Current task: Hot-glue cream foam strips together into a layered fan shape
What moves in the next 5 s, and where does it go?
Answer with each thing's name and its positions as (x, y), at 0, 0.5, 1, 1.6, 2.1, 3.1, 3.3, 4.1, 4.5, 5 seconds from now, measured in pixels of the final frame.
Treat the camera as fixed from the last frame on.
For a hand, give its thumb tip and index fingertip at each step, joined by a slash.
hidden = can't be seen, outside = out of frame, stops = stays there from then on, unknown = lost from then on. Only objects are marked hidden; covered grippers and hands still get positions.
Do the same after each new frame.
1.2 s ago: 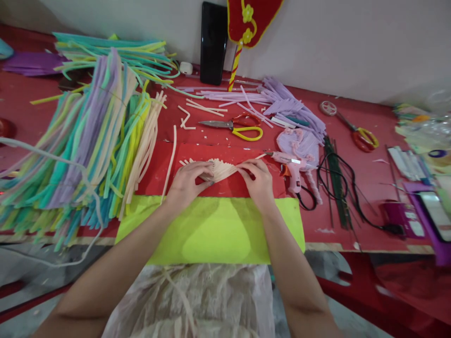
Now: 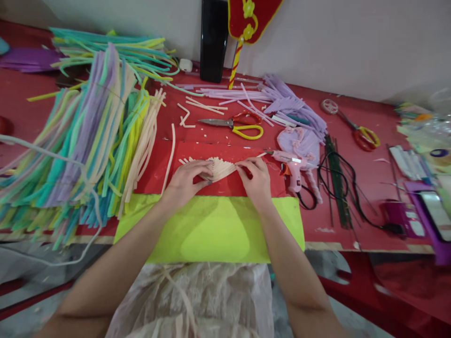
right hand: (240, 167)/(236, 165) (241, 167)/(236, 165) (240, 167)/(237, 165) (241, 167)/(238, 166) (241, 167)/(237, 166) (242, 167)/(238, 165) (241, 171)/(238, 165) (224, 197)/(226, 176) stops

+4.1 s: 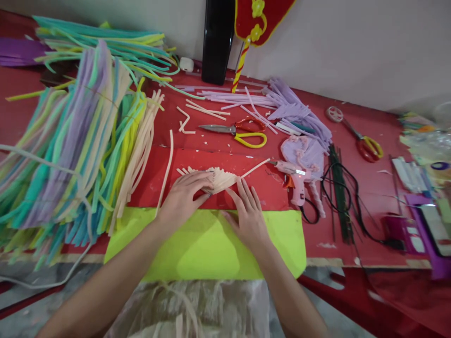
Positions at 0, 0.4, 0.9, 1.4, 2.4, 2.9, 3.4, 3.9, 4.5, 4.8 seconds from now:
left hand: (210, 193)/(214, 190) (210, 192)/(214, 189) (208, 197)/(217, 190) (206, 177)/(212, 177) (209, 191)/(215, 180) stops

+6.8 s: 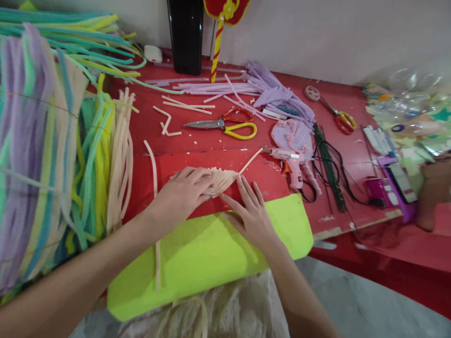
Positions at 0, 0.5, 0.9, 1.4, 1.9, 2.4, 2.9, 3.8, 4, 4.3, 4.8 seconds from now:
left hand: (211, 194)/(215, 181) (210, 195)/(214, 182) (210, 195)/(214, 183) (210, 194)/(215, 181) (210, 195)/(215, 182) (210, 194)/(216, 181) (210, 195)/(215, 181) (210, 195)/(216, 181) (211, 196)/(215, 183) (207, 174)/(210, 170) (217, 180)/(220, 169)
right hand: (228, 213)/(222, 195) (229, 210)/(229, 189) (232, 200)/(233, 176) (234, 199)/(232, 183) (234, 199)/(232, 185) (233, 200)/(230, 186) (233, 200)/(230, 185) (233, 199)/(231, 185) (234, 199)/(233, 182) (245, 197)/(243, 180) (263, 196)/(253, 187)

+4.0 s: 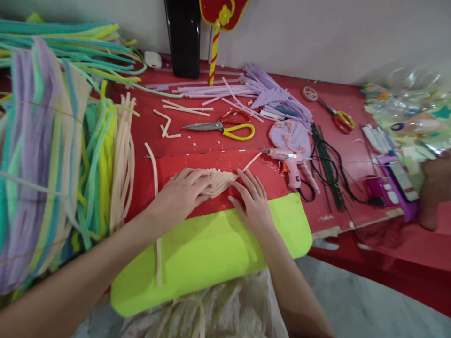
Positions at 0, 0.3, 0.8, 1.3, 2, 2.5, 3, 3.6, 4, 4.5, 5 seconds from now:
cream fan-shaped strip piece: (218, 181) (215, 183) (219, 184) (218, 169) (211, 180) (210, 183) (217, 180) (219, 180) (219, 180) (215, 183) (215, 185)
left hand: (209, 197)/(214, 184) (205, 176)/(208, 172) (215, 181)/(218, 171) (222, 161)/(210, 155) (204, 186)/(200, 177) (217, 229)/(219, 214) (222, 203)/(214, 179) (221, 204)/(214, 180) (220, 204)/(214, 181) (206, 177)/(203, 167) (209, 178)/(207, 174)
right hand: (232, 199)/(231, 183) (243, 197)/(240, 181) (260, 196)/(250, 187) (273, 196)/(260, 189) (234, 191)/(234, 183) (236, 180)/(237, 178) (237, 178)/(236, 177) (243, 177)/(237, 176) (244, 177)/(237, 177) (245, 175)/(240, 175) (247, 175)/(240, 175)

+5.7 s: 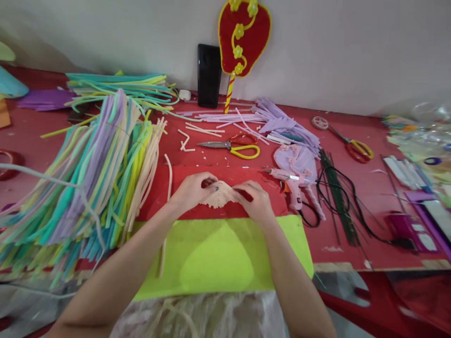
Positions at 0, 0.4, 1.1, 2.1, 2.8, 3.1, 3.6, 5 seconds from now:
right hand: (235, 191)/(233, 190) (235, 191)/(232, 190) (236, 190)/(232, 191) (238, 190)/(228, 184) (238, 193)/(225, 182) (230, 193)/(224, 182) (228, 195)/(222, 182) (235, 191)/(230, 189)

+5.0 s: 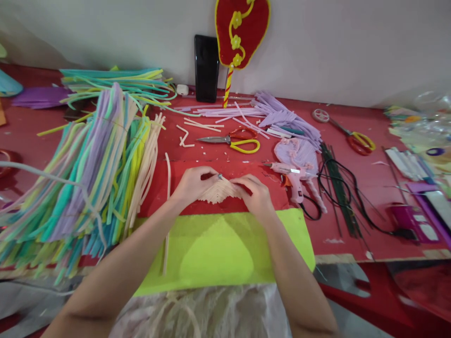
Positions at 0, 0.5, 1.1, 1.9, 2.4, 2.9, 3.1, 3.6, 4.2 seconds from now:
pink hot glue gun: (293, 177) (293, 177) (293, 177) (293, 177) (293, 177) (293, 177) (293, 174) (300, 166) (298, 166)
left hand: (219, 177)/(220, 179) (221, 179)/(221, 174) (219, 174)/(220, 172) (225, 188)/(228, 178) (225, 202)/(222, 183) (219, 198)/(223, 184) (219, 196)/(224, 183) (221, 201)/(226, 187) (221, 197)/(216, 177)
right hand: (236, 185)/(231, 183) (240, 184)/(235, 181) (247, 182)/(241, 180) (245, 183)/(240, 182) (244, 184)/(239, 184) (300, 176)/(304, 177) (290, 176)/(297, 180) (296, 172)/(300, 174) (291, 173)/(300, 173)

